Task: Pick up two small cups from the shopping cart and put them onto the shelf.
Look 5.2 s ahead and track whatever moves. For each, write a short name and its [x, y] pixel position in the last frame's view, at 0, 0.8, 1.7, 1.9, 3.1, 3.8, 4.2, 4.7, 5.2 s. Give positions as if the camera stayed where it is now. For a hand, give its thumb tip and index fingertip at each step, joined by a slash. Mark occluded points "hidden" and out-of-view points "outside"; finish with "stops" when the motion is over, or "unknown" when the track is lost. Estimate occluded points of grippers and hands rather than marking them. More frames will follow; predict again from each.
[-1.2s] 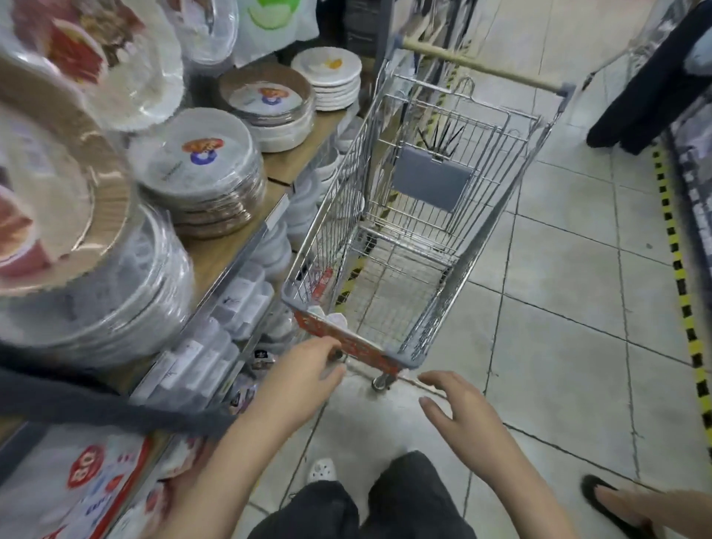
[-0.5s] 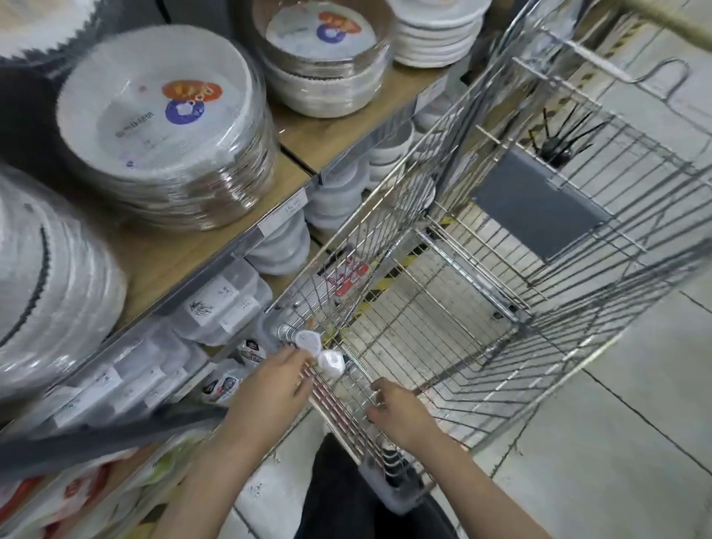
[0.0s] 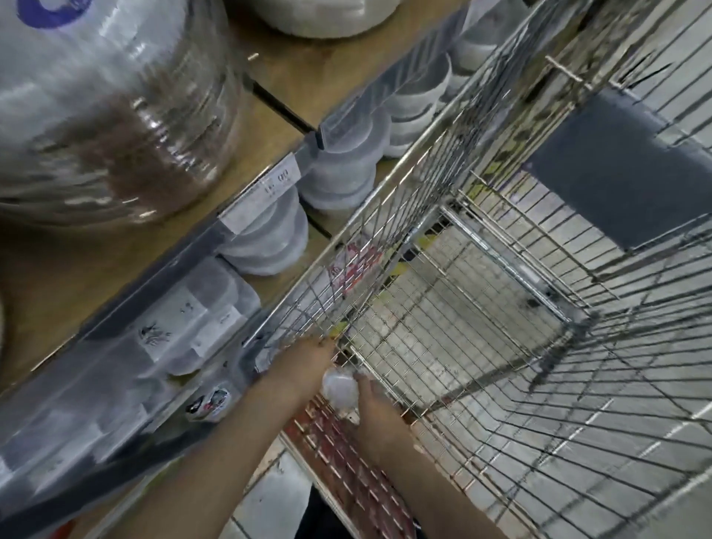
small white plastic cup: [329, 368] [366, 354] hidden hidden hidden hidden hidden hidden hidden
small white plastic cup: [340, 391] [422, 372] hidden hidden hidden hidden hidden hidden hidden
left hand: [311, 365]/[330, 340] [380, 374]/[362, 325] unknown
right hand: [341, 424]/[353, 369] [410, 392]/[418, 358] unknown

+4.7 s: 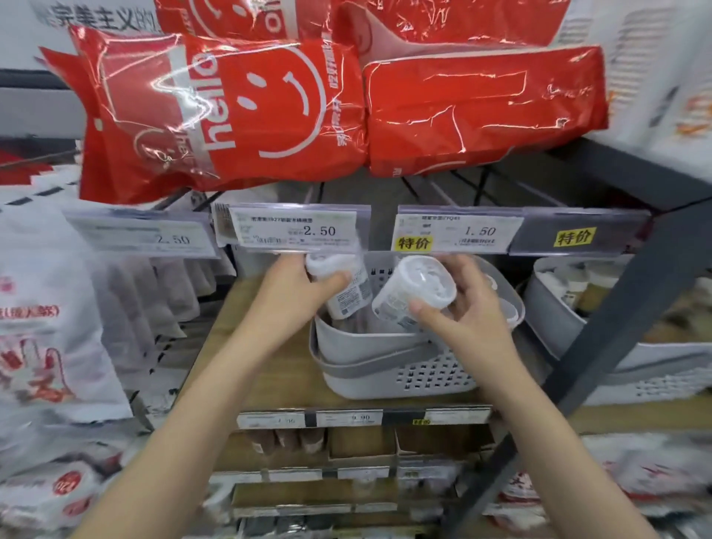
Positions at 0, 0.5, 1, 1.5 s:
small white plastic cup: [340, 282] [359, 277] [379, 290] [380, 291]
small white plastic cup: [413, 292] [396, 314] [394, 322] [394, 321]
left hand: [349, 273]/[349, 248] [367, 285]/[362, 262] [384, 304]/[377, 272] [386, 308]/[385, 277]
right hand: [406, 306]/[424, 262] [394, 323]/[392, 286] [396, 322]/[391, 309] [423, 321]/[429, 296]

